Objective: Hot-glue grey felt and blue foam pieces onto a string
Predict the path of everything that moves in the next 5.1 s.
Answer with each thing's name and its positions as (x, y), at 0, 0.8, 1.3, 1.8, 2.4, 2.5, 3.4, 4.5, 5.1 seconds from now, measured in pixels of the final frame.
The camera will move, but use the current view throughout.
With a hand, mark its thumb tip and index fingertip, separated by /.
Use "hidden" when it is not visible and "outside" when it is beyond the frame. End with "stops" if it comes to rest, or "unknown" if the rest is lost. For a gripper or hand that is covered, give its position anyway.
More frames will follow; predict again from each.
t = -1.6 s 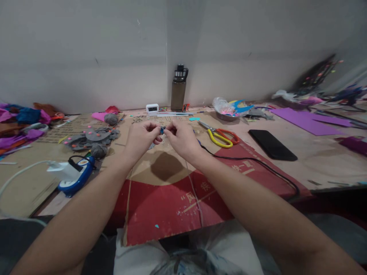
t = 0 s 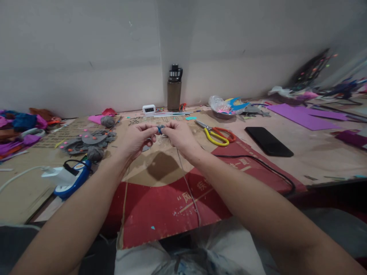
blue foam and grey felt piece on a string: (159, 130) (147, 121) (146, 122) (144, 122) (147, 125) (147, 125) (148, 126) (145, 121) (150, 125)
blue hot glue gun: (191, 141) (191, 141) (180, 132) (170, 119) (167, 123) (166, 123) (166, 125) (179, 126) (187, 137)
left hand: (159, 129)/(159, 130) (144, 121)/(143, 124) (143, 121)/(142, 125) (142, 122)/(140, 126) (146, 123)/(144, 128) (145, 124)/(144, 127) (146, 125)/(145, 128) (142, 122)/(141, 126) (146, 125)/(148, 125)
right hand: (162, 129)/(164, 132) (173, 120)/(170, 129) (183, 139)/(183, 138) (175, 137)/(172, 129) (173, 139)/(169, 132) (173, 139)/(169, 131) (172, 139)/(168, 132) (182, 135)/(184, 135) (150, 126)/(156, 124)

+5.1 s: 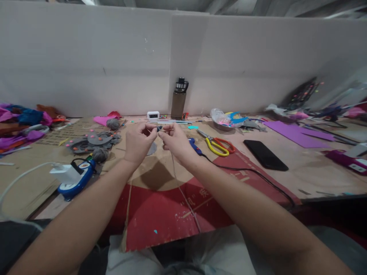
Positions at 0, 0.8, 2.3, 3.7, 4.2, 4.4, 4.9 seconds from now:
blue foam and grey felt piece on a string: (159, 130) (161, 131) (167, 131) (152, 128) (153, 130) stops
blue hot glue gun: (193, 144) (193, 144) (193, 144) (186, 143) (182, 125) (179, 128) (177, 131)
left hand: (155, 130)/(157, 130) (161, 131)/(157, 133) (167, 131)/(166, 132) (153, 128)/(148, 130) (153, 130)/(149, 133) stops
right hand: (159, 131)/(164, 129) (163, 130)/(166, 136) (170, 129)/(170, 133) (188, 150)/(190, 148) (179, 141)/(178, 134) (178, 142)/(175, 137) (177, 145)/(175, 141)

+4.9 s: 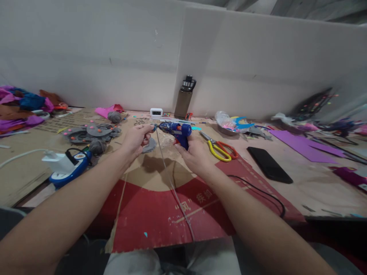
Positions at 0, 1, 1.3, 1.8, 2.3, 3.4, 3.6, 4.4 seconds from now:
blue foam and grey felt piece on a string: (155, 127) (156, 126) (155, 127) (157, 126) (153, 125) (159, 127) (161, 129) (163, 131)
blue hot glue gun: (179, 130) (178, 131) (177, 132) (178, 131) (183, 128) (197, 146) stops
left hand: (155, 127)/(151, 130) (156, 126)/(152, 130) (155, 126)/(151, 129) (156, 127)/(152, 130) (154, 125)/(149, 128) (161, 126)/(157, 130) (162, 128)/(159, 131) (164, 132)/(161, 134)
right hand: (177, 144)/(175, 140) (176, 143)/(174, 132) (175, 145)/(173, 135) (176, 144)/(174, 134) (178, 142)/(180, 136) (166, 128)/(166, 132) stops

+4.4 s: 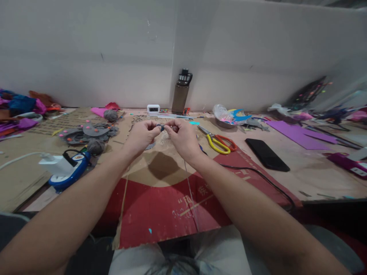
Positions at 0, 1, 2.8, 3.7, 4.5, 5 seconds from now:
blue foam and grey felt piece on a string: (162, 128) (164, 133) (147, 122) (153, 122) (158, 124) (163, 125)
left hand: (163, 128)/(160, 131) (161, 134)/(164, 135) (147, 121)/(145, 124) (151, 122)/(151, 122) (159, 123)/(156, 124) (164, 125)/(161, 125)

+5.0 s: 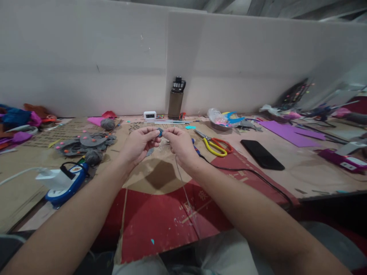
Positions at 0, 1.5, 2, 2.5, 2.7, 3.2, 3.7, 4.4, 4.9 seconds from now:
blue foam and grey felt piece on a string: (161, 133) (151, 129) (152, 127) (150, 129) (151, 128) (152, 131) stops
blue hot glue gun: (194, 143) (194, 143) (184, 134) (184, 125) (181, 127) (178, 129) stops
left hand: (161, 132)/(159, 133) (151, 127)/(148, 130) (151, 127)/(149, 130) (149, 127)/(147, 131) (150, 128)/(148, 131) (152, 129)/(150, 133) stops
right hand: (163, 132)/(165, 135) (188, 135)/(191, 140) (187, 144)/(189, 138) (183, 142)/(182, 130) (181, 143)/(177, 133) (181, 145)/(177, 135) (180, 145)/(176, 138) stops

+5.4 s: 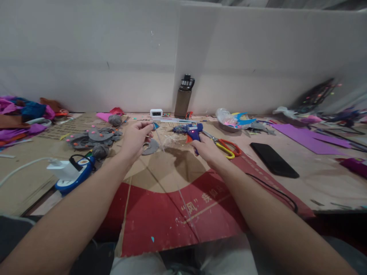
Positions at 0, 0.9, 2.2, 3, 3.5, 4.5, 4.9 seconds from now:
blue foam and grey felt piece on a string: (156, 126) (162, 129) (165, 132) (167, 133) stops
blue hot glue gun: (192, 131) (198, 145) (198, 145) (198, 145) (198, 145) (198, 145) hidden
left hand: (155, 126)/(153, 127) (162, 128)/(159, 128) (166, 130)/(163, 130) (168, 132)/(164, 132) (170, 134)/(170, 131) (168, 131)/(167, 133) (168, 132)/(166, 135)
right hand: (191, 142)/(192, 142) (166, 129)/(167, 131) (171, 129)/(172, 133) (172, 129)/(172, 129) (172, 131)/(172, 136) (172, 131)/(172, 131) (172, 132)/(171, 136)

